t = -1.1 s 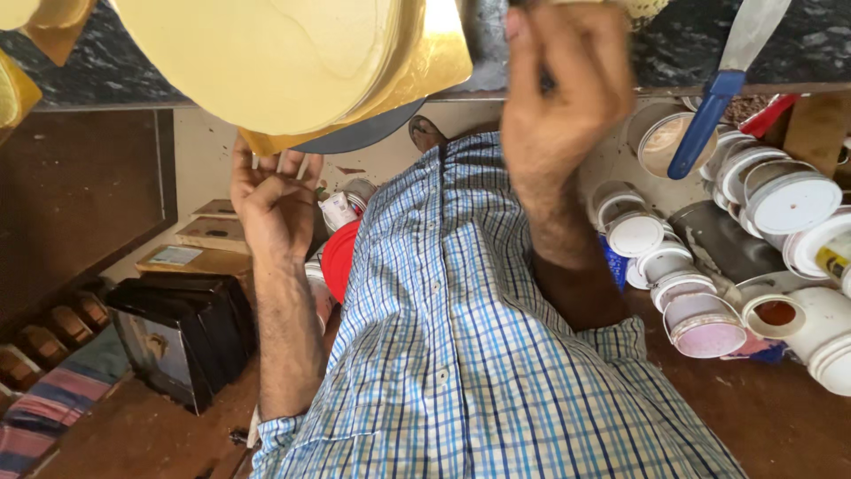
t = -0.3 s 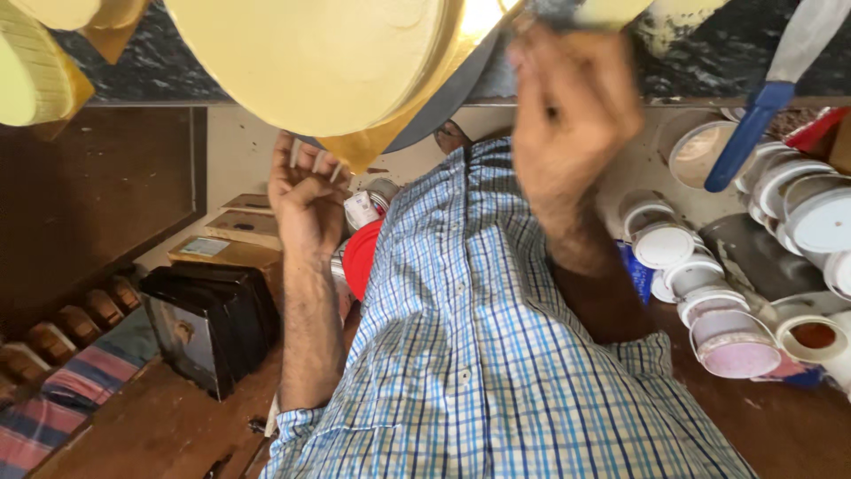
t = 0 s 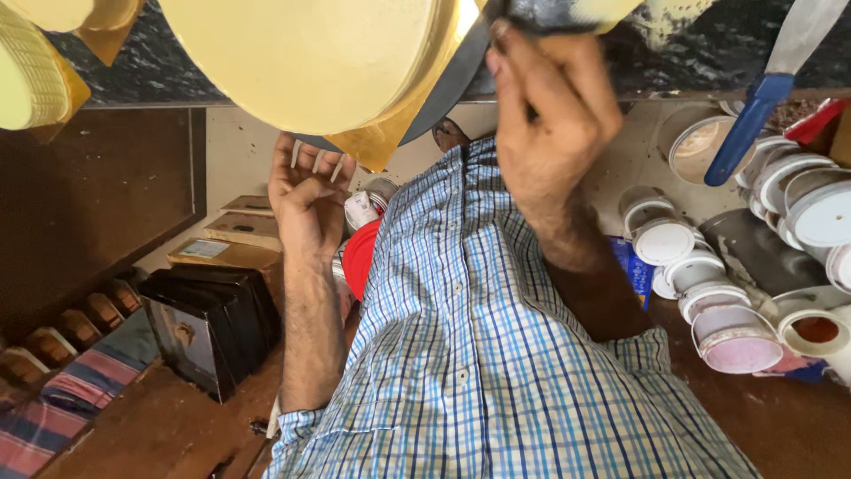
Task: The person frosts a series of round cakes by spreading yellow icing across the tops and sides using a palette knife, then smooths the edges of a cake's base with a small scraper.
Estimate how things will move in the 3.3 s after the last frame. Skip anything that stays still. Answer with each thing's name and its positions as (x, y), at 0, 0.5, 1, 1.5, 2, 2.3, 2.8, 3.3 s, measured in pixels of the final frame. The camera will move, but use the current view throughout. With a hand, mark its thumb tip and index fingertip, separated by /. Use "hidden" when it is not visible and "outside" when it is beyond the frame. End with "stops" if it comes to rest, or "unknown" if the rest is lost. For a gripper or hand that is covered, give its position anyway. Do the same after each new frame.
round yellow frosted cake on gold board: (306, 47) (312, 45) (307, 47) (305, 45) (298, 44) (303, 45) (306, 51) (347, 13)
dark grey cake turntable: (432, 106) (396, 116) (359, 130) (382, 123) (408, 106) (420, 100) (431, 95) (353, 121)
small icing scraper: (497, 13) (506, 15) (526, 7) (518, 11) (510, 15) (505, 17) (485, 26) outside
right hand: (514, 40)/(527, 22) (527, 37)/(535, 14) (520, 35)/(531, 19) (526, 31)/(536, 12) (519, 35)/(530, 12) (512, 43)/(523, 20) (507, 49)/(516, 30) outside

